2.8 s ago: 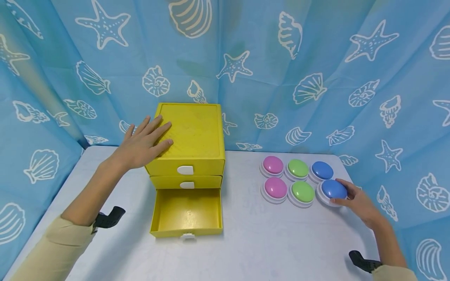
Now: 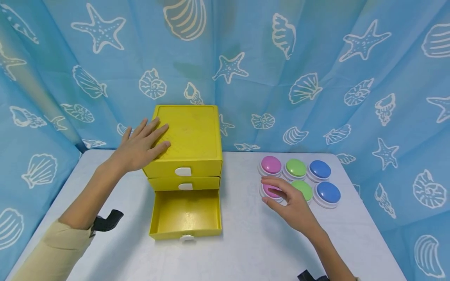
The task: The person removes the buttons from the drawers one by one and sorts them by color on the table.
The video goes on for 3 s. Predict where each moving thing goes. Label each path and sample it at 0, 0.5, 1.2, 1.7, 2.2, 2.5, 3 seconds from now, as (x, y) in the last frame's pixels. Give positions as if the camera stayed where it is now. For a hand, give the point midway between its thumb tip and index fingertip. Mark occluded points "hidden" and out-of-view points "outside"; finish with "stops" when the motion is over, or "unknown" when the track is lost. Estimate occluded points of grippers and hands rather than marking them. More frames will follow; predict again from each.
yellow plastic drawer: (186, 215) (186, 215) (186, 215) (186, 215) (185, 213) (185, 206) (187, 197)
right hand: (264, 187) (235, 196) (203, 229) (197, 238) (196, 232) (195, 222) (195, 200)

